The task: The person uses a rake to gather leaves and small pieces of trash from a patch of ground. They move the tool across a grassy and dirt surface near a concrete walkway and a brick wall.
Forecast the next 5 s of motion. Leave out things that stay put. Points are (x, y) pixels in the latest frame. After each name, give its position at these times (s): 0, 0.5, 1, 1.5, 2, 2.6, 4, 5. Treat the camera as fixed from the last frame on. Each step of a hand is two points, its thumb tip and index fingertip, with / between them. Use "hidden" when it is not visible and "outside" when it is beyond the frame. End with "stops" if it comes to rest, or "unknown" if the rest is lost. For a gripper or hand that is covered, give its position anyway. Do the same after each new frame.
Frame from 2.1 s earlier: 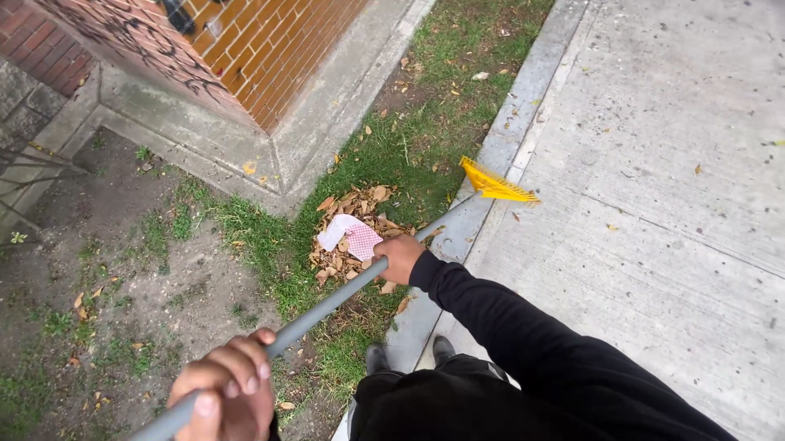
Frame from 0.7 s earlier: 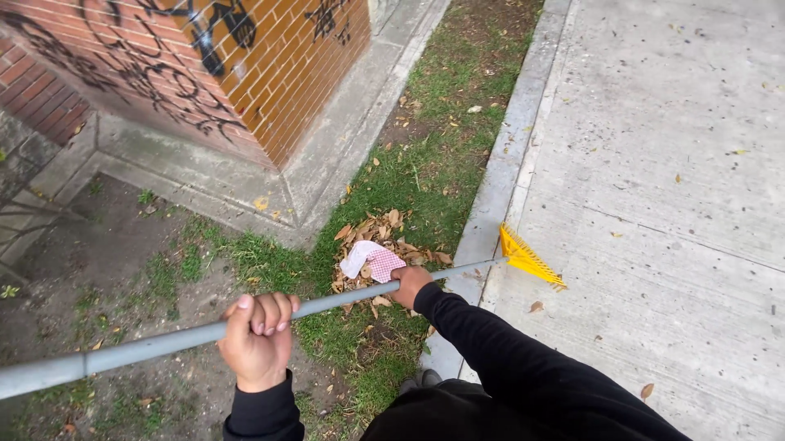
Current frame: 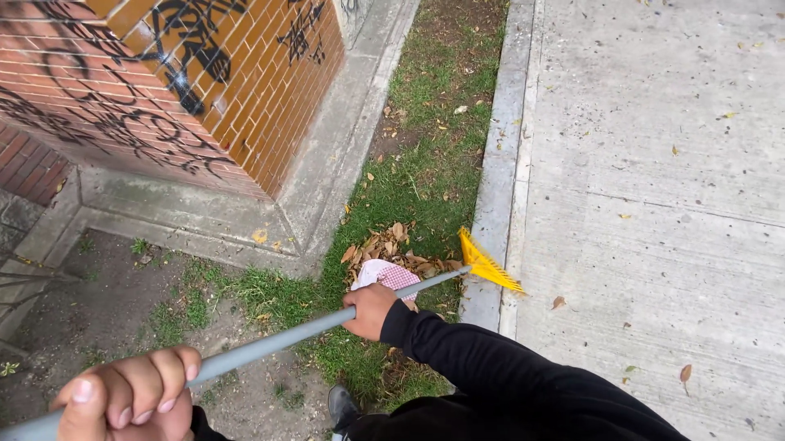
yellow rake with gray handle: (337, 317) (270, 271) (229, 250) (331, 233) (199, 203) (130, 177) (127, 163) (104, 170)
pink checkered paper: (386, 277) (386, 277) (386, 277) (386, 277) (386, 277) (318, 245) (322, 248) (295, 251)
pile of dry leaves: (388, 256) (388, 256) (388, 256) (388, 256) (388, 256) (303, 239) (308, 242) (288, 250)
left hand: (93, 380)/(127, 416) (103, 252)/(111, 283) outside/(17, 251) (217, 191)/(214, 212) (55, 127)/(55, 156) outside outside outside
right hand: (344, 321)/(352, 318) (311, 274)/(317, 273) (256, 259)/(265, 261) (369, 254)/(374, 253) (231, 218)/(236, 218) (158, 192)/(167, 193) (174, 182)/(180, 183) (148, 190)/(156, 192)

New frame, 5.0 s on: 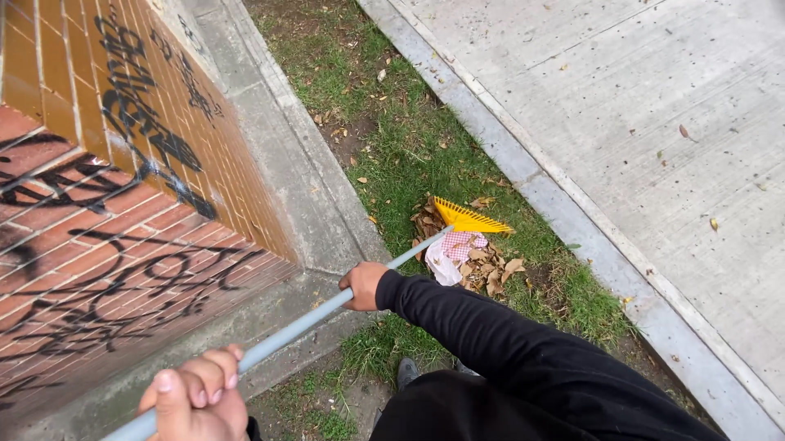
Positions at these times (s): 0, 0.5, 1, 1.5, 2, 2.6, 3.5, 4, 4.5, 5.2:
yellow rake with gray handle: (336, 301) (401, 261) (376, 269) (426, 232) (492, 241) (365, 233) (366, 211) (483, 190) (613, 156) (669, 65)
pink checkered paper: (454, 255) (456, 230) stops
pile of dry leaves: (466, 251) (447, 222) stops
left hand: (162, 380)/(204, 404) (294, 283)/(315, 308) (214, 294)/(245, 327) (277, 218)/(295, 264) (395, 197)/(393, 227) (227, 155)/(221, 193) (221, 130)/(226, 168) (344, 90)/(343, 136) (537, 21)/(518, 67) outside
right hand: (346, 303)/(353, 297) (406, 262)/(409, 258) (382, 277)/(388, 273) (419, 242)/(425, 241) (485, 253)/(492, 253) (377, 238)/(383, 240) (377, 224)/(389, 226) (478, 204)/(487, 207) (588, 177)/(596, 183) (638, 103)/(646, 110)

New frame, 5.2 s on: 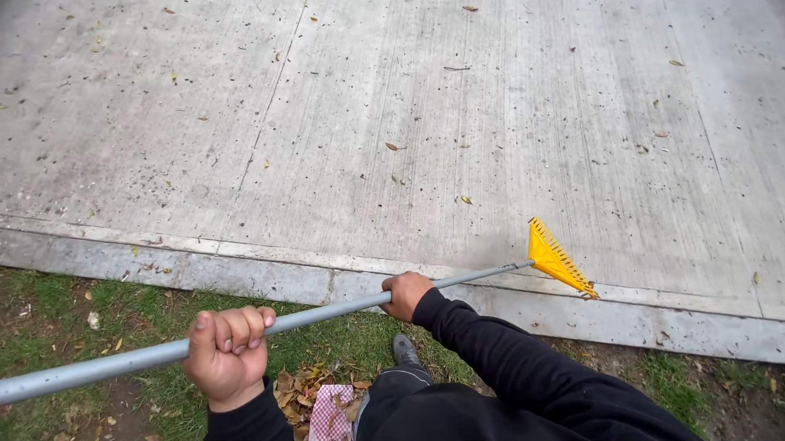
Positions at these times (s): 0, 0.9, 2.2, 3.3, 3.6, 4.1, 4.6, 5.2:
yellow rake with gray handle: (370, 300) (255, 149) outside outside outside outside outside outside
left hand: (194, 314)/(221, 348) (111, 258)/(150, 265) outside outside outside outside outside outside
right hand: (379, 302)/(390, 299) (299, 185)/(305, 180) (75, 302)/(52, 301) outside outside outside outside outside

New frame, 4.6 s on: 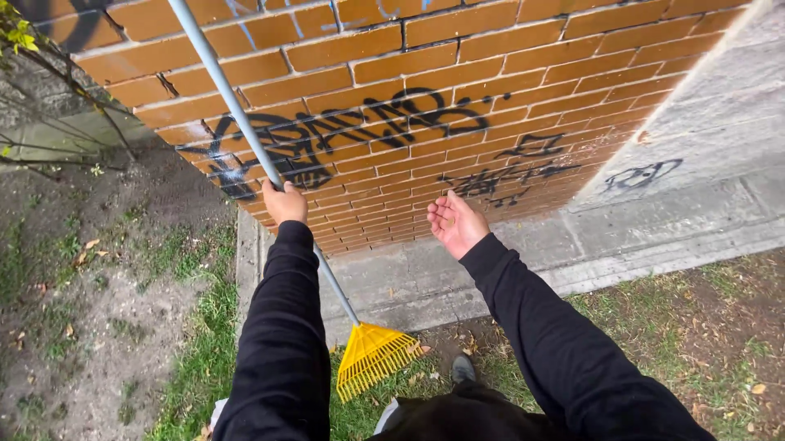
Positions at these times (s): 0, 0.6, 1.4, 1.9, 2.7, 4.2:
yellow rake with gray handle: (285, 196) (269, 164) hidden hidden hidden hidden
left hand: (288, 182)/(274, 180) (446, 233)/(446, 223) (759, 328)/(767, 316) outside outside outside
right hand: (454, 194)/(443, 205) (489, 225)/(483, 238) outside outside outside outside

